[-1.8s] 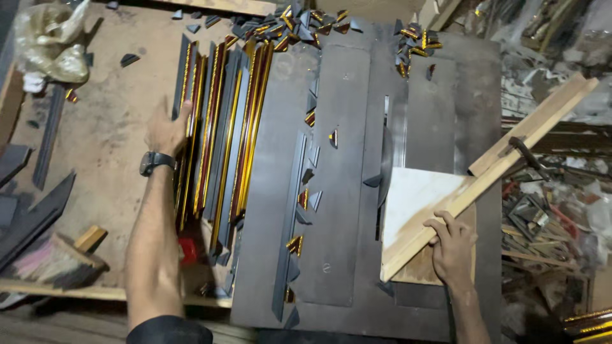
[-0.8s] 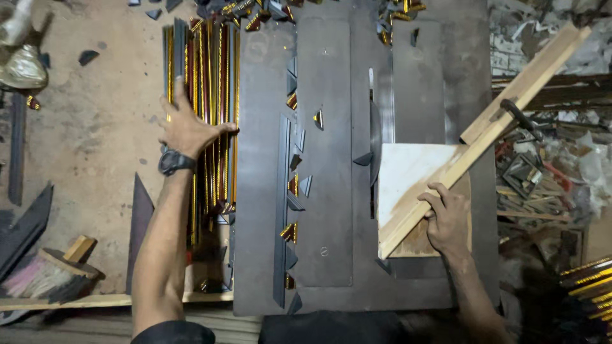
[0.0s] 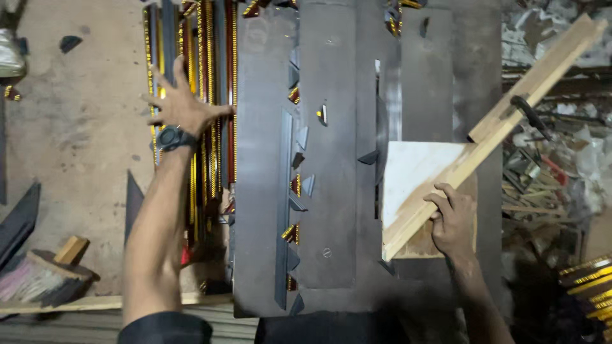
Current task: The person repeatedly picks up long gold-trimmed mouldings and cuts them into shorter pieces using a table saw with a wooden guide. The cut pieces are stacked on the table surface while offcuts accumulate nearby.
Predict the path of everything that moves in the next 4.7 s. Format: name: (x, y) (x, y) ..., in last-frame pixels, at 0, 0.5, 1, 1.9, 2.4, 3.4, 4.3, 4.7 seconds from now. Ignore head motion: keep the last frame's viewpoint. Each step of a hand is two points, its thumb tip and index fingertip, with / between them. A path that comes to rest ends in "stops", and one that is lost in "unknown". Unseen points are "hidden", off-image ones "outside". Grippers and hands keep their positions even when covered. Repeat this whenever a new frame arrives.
wooden mitre guide with clamp: (446, 186) (449, 194) (446, 190) (442, 199) (435, 198) (435, 175) (427, 178) (435, 175)
pile of gold and grey mouldings: (194, 115) (182, 107) (187, 166) (184, 176) stops
gold-trimmed moulding: hidden hidden hidden (363, 234) (403, 186) (391, 264) (373, 301) (373, 301)
gold-trimmed moulding: (284, 208) (284, 208) (284, 208) (284, 208) (284, 208) (252, 179) (429, 167) (435, 165)
gold-trimmed moulding: hidden hidden hidden hidden hidden hidden (242, 177) (228, 159)
left hand: (233, 116)/(180, 65) (207, 122)/(154, 72) (236, 156)/(203, 136) (348, 258)/(340, 251) (360, 252)/(352, 247) (268, 244)/(252, 240) (355, 228)/(346, 225) (237, 207)/(221, 206)
right hand: (436, 213)/(429, 199) (437, 218)/(429, 203) (433, 215)/(426, 199) (391, 249)/(380, 245) (420, 220)/(421, 192) (388, 273)/(380, 267) (406, 194)/(389, 187) (418, 199)/(415, 175)

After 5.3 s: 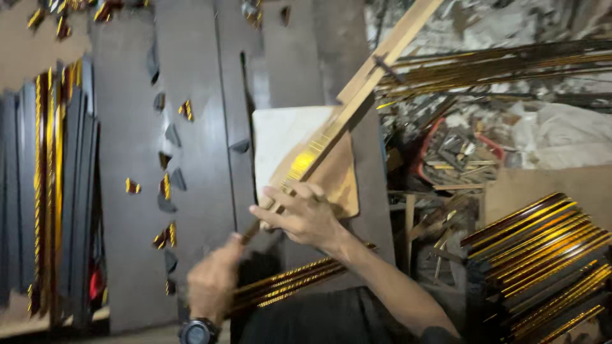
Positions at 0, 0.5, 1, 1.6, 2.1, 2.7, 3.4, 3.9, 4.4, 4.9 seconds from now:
wooden mitre guide with clamp: (316, 155) (304, 156) (315, 141) (309, 153) (309, 153) (311, 161) (315, 155) (315, 155) (301, 170) (299, 161)
pile of gold and grey mouldings: (46, 196) (46, 196) (35, 164) (34, 183) stops
gold-trimmed moulding: (282, 196) (300, 144) (312, 128) (296, 166) (289, 263) (289, 263) hidden hidden hidden hidden
gold-trimmed moulding: hidden hidden hidden (138, 175) (275, 212) (307, 147) (292, 195) (296, 261) hidden hidden
gold-trimmed moulding: hidden hidden hidden (114, 151) (124, 161) (124, 161) (100, 187) (298, 157) (299, 154) (300, 147)
gold-trimmed moulding: hidden hidden hidden hidden hidden hidden (131, 195) (131, 195) (131, 195) (110, 178)
left hand: (231, 248)/(232, 229) (255, 212)/(251, 213) (42, 172)/(5, 168) (144, 189)/(108, 178) (248, 225)/(241, 223) (260, 213)/(253, 213) (89, 225)/(86, 234) (246, 234)/(240, 219) (240, 227)/(231, 231) (121, 242)/(99, 246)
right hand: (275, 219)/(268, 212) (295, 191)/(286, 166) (300, 170)/(283, 159) (288, 185)/(282, 184) (272, 204)/(270, 196) (296, 200)/(285, 171) (283, 197)/(288, 193) (280, 180)/(279, 177) (283, 186)/(264, 183) (291, 184)/(286, 162)

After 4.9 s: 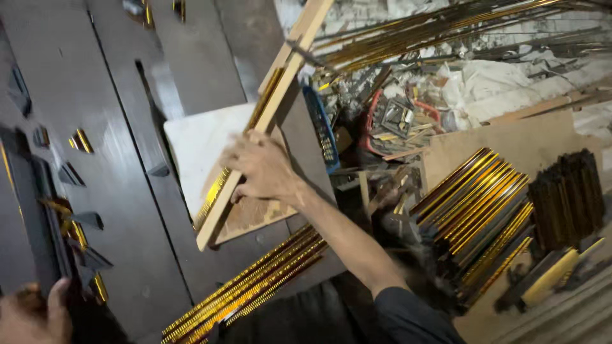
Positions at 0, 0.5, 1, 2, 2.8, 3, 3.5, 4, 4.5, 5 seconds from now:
wooden mitre guide with clamp: (241, 167) (259, 157) (246, 168) (242, 156) (223, 173) (232, 131) (233, 173) (233, 173) (215, 172) (216, 156)
gold-trimmed moulding: (237, 153) (256, 278) hidden hidden hidden hidden hidden hidden hidden hidden
gold-trimmed moulding: (24, 229) (133, 275) (230, 162) (245, 243) (245, 279) hidden hidden hidden hidden hidden
gold-trimmed moulding: hidden (25, 258) (25, 258) outside (221, 161) (236, 124) (254, 173) (249, 257) stops
gold-trimmed moulding: hidden (23, 275) (23, 275) (23, 275) (23, 275) (23, 275) (44, 262) (192, 241) (183, 160) (177, 147)
left hand: (61, 295)/(33, 307) (145, 280)/(147, 278) (196, 242)/(191, 238) (38, 295)/outside (185, 244)/(182, 242) (150, 231)/(143, 236) (71, 289)/(51, 297) (181, 267)/(175, 254) (186, 234)/(180, 239) (84, 294)/(73, 287)
right hand: (237, 192)/(226, 170) (227, 273)/(210, 259) (242, 161)/(242, 139) (235, 239)/(220, 248) (229, 195)/(207, 184) (221, 145)/(203, 140) (233, 185)/(233, 190) (189, 234)/(189, 227) (221, 190)/(207, 170) (216, 184)/(197, 165)

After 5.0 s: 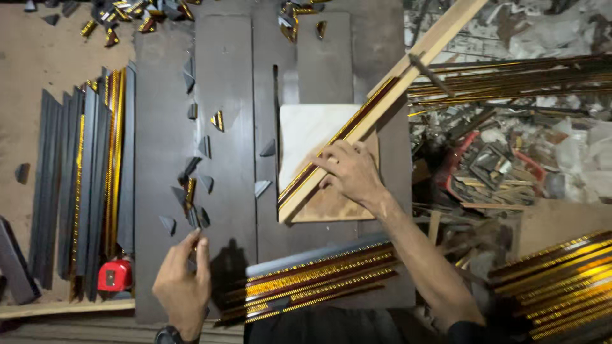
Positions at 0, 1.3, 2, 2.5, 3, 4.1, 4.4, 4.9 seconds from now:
wooden mitre guide with clamp: (338, 155) (397, 175) stops
bundle of gold-trimmed mouldings: hidden (353, 248) (438, 322) (426, 317) (468, 277) (503, 329) hidden hidden
left hand: (203, 236)/(196, 227) (303, 261)/(306, 226) (380, 307)/(383, 287) (409, 310)/(417, 282) (413, 282)/(410, 271) (371, 253)/(381, 240) (389, 272)/(396, 263) (337, 303)/(336, 304)
right hand: (322, 179)/(313, 157) (410, 274)/(414, 267) outside/(466, 324) (391, 312)/(414, 291) (461, 329)/(511, 305) (514, 321)/(526, 332) (523, 323)/(529, 332) (412, 237)/(417, 215)

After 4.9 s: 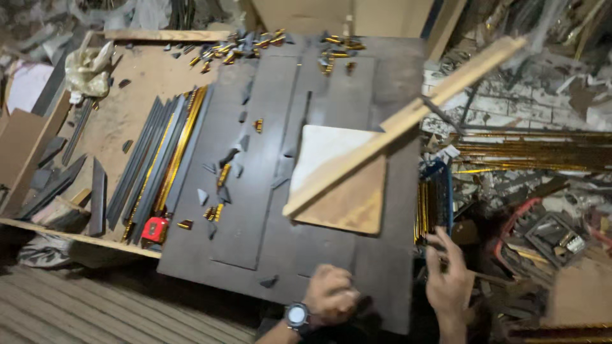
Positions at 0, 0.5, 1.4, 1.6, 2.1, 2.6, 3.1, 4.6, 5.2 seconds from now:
wooden mitre guide with clamp: (346, 164) (374, 155) (383, 160) (380, 162) (383, 159) (386, 157) (383, 162) (376, 172) (361, 171)
pile of gold and grey mouldings: (161, 162) (181, 143) (196, 136) (201, 133) (209, 129) (204, 131) (194, 116) stops
gold-trimmed moulding: hidden hidden hidden hidden hidden hidden hidden (227, 125) (303, 218)
gold-trimmed moulding: hidden hidden hidden hidden hidden hidden (257, 132) (235, 127) (235, 127)
left hand: (350, 291)/(348, 287) (224, 161)/(188, 130) (205, 138)/(173, 127) (230, 151)/(198, 122) (227, 147)/(203, 122) (245, 146)/(224, 125) (260, 149)/(248, 134) (245, 105)/(238, 103) (300, 192)/(300, 188)
right hand: (434, 250)/(443, 233) (375, 176)/(372, 161) (387, 187)/(382, 172) (386, 187)/(381, 170) (383, 184)/(378, 166) (385, 180)/(380, 166) (379, 183)/(374, 166) (369, 192)/(365, 172) (326, 200)/(327, 179)

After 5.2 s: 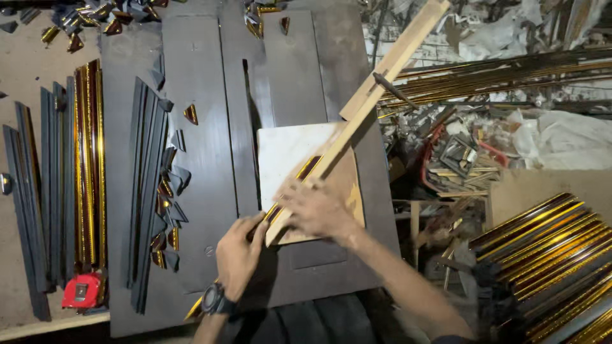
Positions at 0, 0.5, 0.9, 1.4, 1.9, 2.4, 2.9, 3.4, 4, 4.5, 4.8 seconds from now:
wooden mitre guide with clamp: (318, 174) (311, 162) (305, 155) (305, 167) (306, 171) (294, 100) (321, 164) (309, 176) (319, 93) (288, 159) (288, 159)
gold-trimmed moulding: (258, 229) (309, 151) (302, 143) (297, 272) (297, 289) stops
gold-trimmed moulding: (137, 182) (137, 182) (128, 165) (176, 183) (300, 166) (294, 84) (316, 245) (299, 270) stops
gold-trimmed moulding: (148, 196) (148, 196) (148, 196) (148, 196) (148, 196) (148, 196) (101, 194) (284, 176) (310, 78) (267, 214) (275, 257)
gold-trimmed moulding: hidden hidden hidden hidden (144, 180) (144, 180) (144, 180) (144, 180) (163, 160) (84, 236) (73, 225)
left hand: (262, 223)/(258, 216) (247, 225)/(244, 223) (135, 208)/(118, 209) (178, 244)/(165, 240) (246, 233)/(239, 231) (154, 209)/(133, 207) (124, 235)/(97, 232) (239, 251)/(230, 240) (203, 200)/(195, 198) (121, 237)/(107, 239) (121, 231)/(108, 220)
right hand: (289, 216)/(282, 193) (299, 191)/(285, 176) (294, 162)/(282, 153) (272, 260)/(268, 252) (290, 183)/(289, 174) (279, 132)/(278, 131) (288, 244)/(283, 244) (290, 178)/(286, 174) (302, 135)/(296, 128) (281, 217)/(275, 208) (285, 241)/(277, 227)

